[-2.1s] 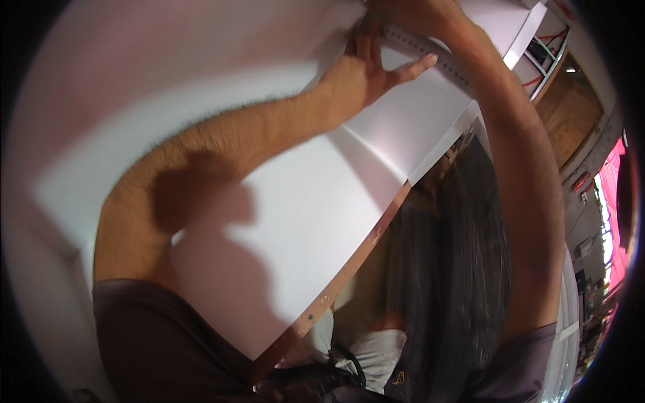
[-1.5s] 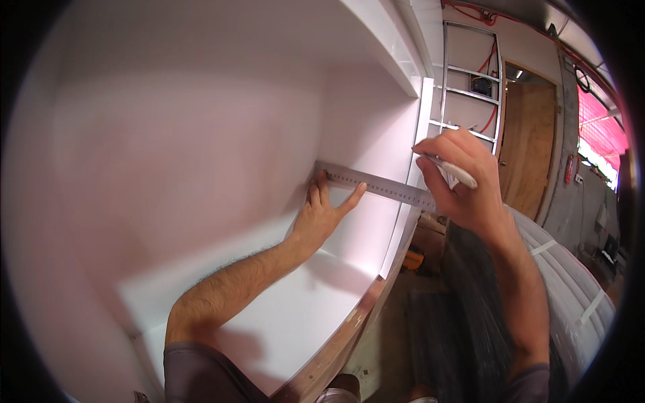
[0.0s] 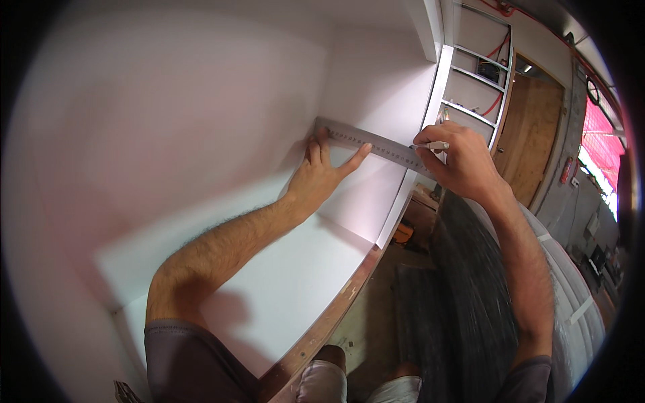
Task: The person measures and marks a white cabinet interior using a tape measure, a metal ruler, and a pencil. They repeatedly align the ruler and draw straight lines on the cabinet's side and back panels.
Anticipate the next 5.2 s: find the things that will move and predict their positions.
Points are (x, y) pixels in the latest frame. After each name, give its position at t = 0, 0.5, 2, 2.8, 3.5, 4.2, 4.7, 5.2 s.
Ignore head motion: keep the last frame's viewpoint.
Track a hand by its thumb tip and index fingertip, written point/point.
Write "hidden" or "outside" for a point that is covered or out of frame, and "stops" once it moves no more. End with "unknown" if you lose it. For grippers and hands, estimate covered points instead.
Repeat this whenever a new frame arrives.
metal try square ruler: (388, 149) (364, 138) (358, 135) (359, 141) (358, 140) (381, 151) (386, 151) (365, 142)
white pen with black tip: (432, 146) (379, 134) (291, 102) (301, 103) (300, 98) (316, 107) (325, 110) (305, 104)
right hand: (426, 150)/(423, 145) (381, 137)/(382, 134) (307, 105)/(302, 101) (318, 110)/(323, 109) (312, 105)/(323, 108) (331, 112)/(337, 110) (338, 113)/(344, 110) (316, 111)/(326, 112)

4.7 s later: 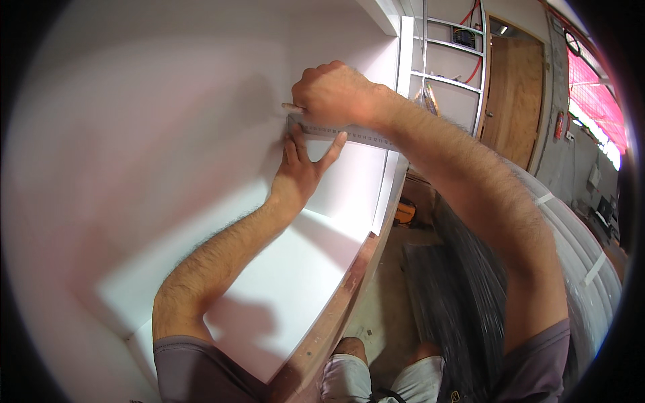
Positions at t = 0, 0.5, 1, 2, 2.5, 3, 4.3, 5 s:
metal try square ruler: (365, 136) (342, 131) (350, 135) (375, 135) (370, 154) (375, 171) (375, 174) (384, 171)
white pen with black tip: (292, 107) (273, 105) (272, 105) (408, 91) (411, 161) (432, 189) hidden (439, 315)
left hand: (301, 164)/(337, 137) (307, 168)/(342, 139) (305, 166)/(336, 138) (296, 163)/(335, 134) (305, 184)/(339, 151) (324, 188)/(358, 167) (315, 189)/(354, 168) (320, 188)/(360, 166)
right hand: (306, 107)/(312, 103) (285, 110)/(295, 108) (291, 107)/(298, 106) (429, 113)/(436, 112) (426, 177)/(433, 169) (434, 205)/(444, 198) (517, 362)/(499, 340) (412, 314)/(411, 313)

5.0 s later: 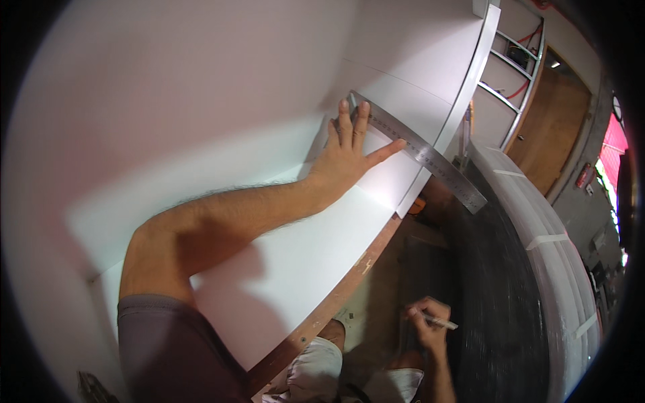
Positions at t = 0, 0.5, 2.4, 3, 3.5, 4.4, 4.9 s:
metal try square ruler: (423, 151) (422, 151) (416, 152) (419, 149) (530, 226) (429, 236) (429, 193)
white pen with black tip: (435, 319) (486, 118) (475, 244) (483, 235) (569, 307) (446, 287) (441, 296)
left hand: (349, 150)/(399, 139) (347, 155)/(398, 138) (339, 154)/(387, 136) (342, 153)/(390, 139) (435, 261)/(499, 237) (442, 176)/(429, 190) (427, 128)/(426, 144)
right hand: (409, 311)/(408, 310) (449, 105)/(453, 98) (464, 209)/(453, 206) (473, 190)/(462, 182) (584, 251)/(581, 238) (456, 247)/(457, 231) (430, 251)/(455, 203)

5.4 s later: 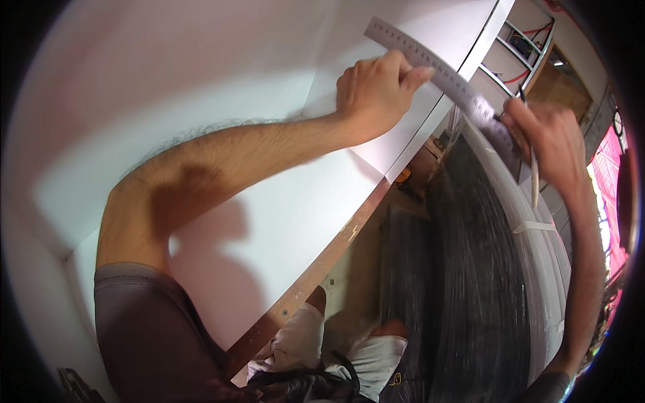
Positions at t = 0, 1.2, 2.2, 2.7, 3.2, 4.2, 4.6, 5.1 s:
metal try square ruler: (459, 91) (450, 52) (438, 64) (438, 63) (445, 58) (455, 57) (458, 58) (469, 64)
white pen with black tip: (532, 156) (534, 79) (517, 81) (515, 81) (521, 75) (526, 73) (526, 59) (396, 63)
left hand: (431, 85)/(396, 83) (461, 88)/(428, 22) (458, 96)/(414, 28) (461, 96)/(417, 27) (466, 92)/(422, 22) (470, 86)/(430, 17) (471, 84)/(432, 16) (467, 94)/(444, 55)
right hand: (511, 120)/(521, 118) (498, 37)/(508, 44) (479, 45)/(496, 56) (479, 45)/(496, 57) (485, 38)/(499, 51) (490, 34)/(502, 45) (486, 11)/(492, 21) (368, 49)/(374, 27)

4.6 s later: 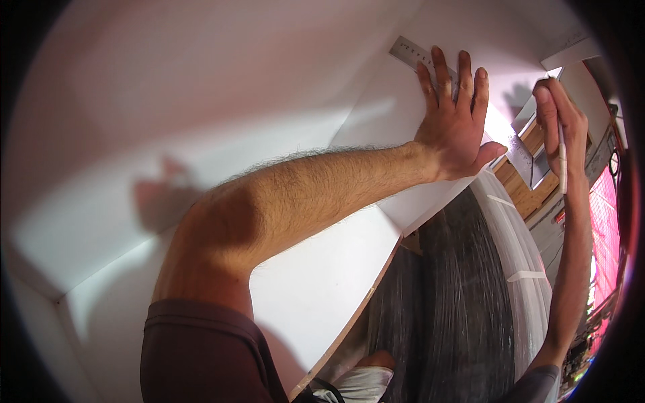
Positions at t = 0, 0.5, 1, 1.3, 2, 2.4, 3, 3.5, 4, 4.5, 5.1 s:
metal try square ruler: (494, 123) (503, 130) (503, 128) (500, 127) (500, 126) (499, 126) (500, 126) (499, 126) (502, 126) (493, 124) (542, 201)
white pen with black tip: (560, 141) (440, 123) (433, 97) (426, 94) (424, 93) (424, 93) (426, 93) (427, 92) (430, 94) (566, 189) (575, 259)
left hand: (500, 150)/(478, 74) (498, 162)/(478, 114) (497, 171)/(475, 135) (507, 174)/(482, 120) (502, 174)/(479, 102) (506, 173)/(478, 118) (504, 174)/(481, 108) (499, 161)/(474, 101) (500, 163)/(478, 97) (494, 153)/(477, 76) (527, 215)/(559, 183)
right hand: (538, 89)/(536, 94) (413, 101)/(425, 78) (426, 95)/(424, 77) (426, 98)/(429, 81) (425, 95)/(427, 78) (425, 96)/(426, 79) (426, 96)/(426, 78) (425, 94)/(426, 71) (430, 94)/(427, 74) (557, 158)/(561, 160) (578, 242)/(576, 235)

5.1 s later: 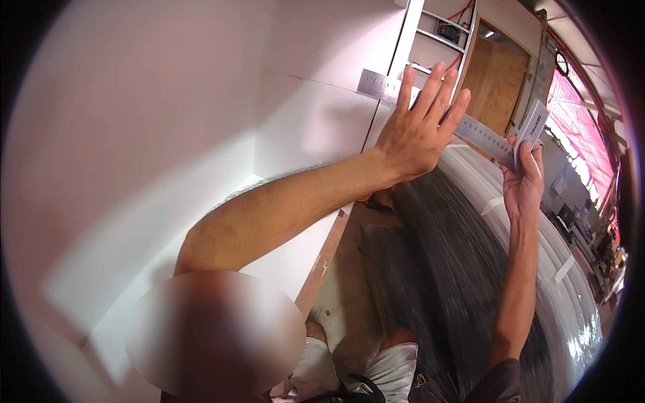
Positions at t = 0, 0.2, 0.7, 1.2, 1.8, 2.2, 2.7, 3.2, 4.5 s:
metal try square ruler: (466, 125) (472, 131) (471, 129) (471, 130) (462, 120) (464, 125) (466, 124) (471, 127) (528, 138)
white pen with black tip: (533, 161) (534, 165) (539, 166) (546, 189) (471, 163) (446, 161) (434, 165) (423, 163) (367, 75)
left hand: (454, 144)/(468, 99) (467, 149)/(480, 109) (458, 142)/(474, 110) (462, 143)/(478, 111) (459, 127)/(473, 115) (457, 125)/(469, 112) (456, 125)/(470, 110) (457, 125)/(473, 111) (447, 123)/(455, 110)
right hand: (528, 144)/(523, 139) (526, 144)/(521, 139) (530, 142)/(524, 140) (542, 160)/(549, 130) (457, 162)/(454, 133) (431, 165)/(430, 142) (417, 164)/(414, 147) (407, 161)/(400, 136) (358, 63)/(378, 63)

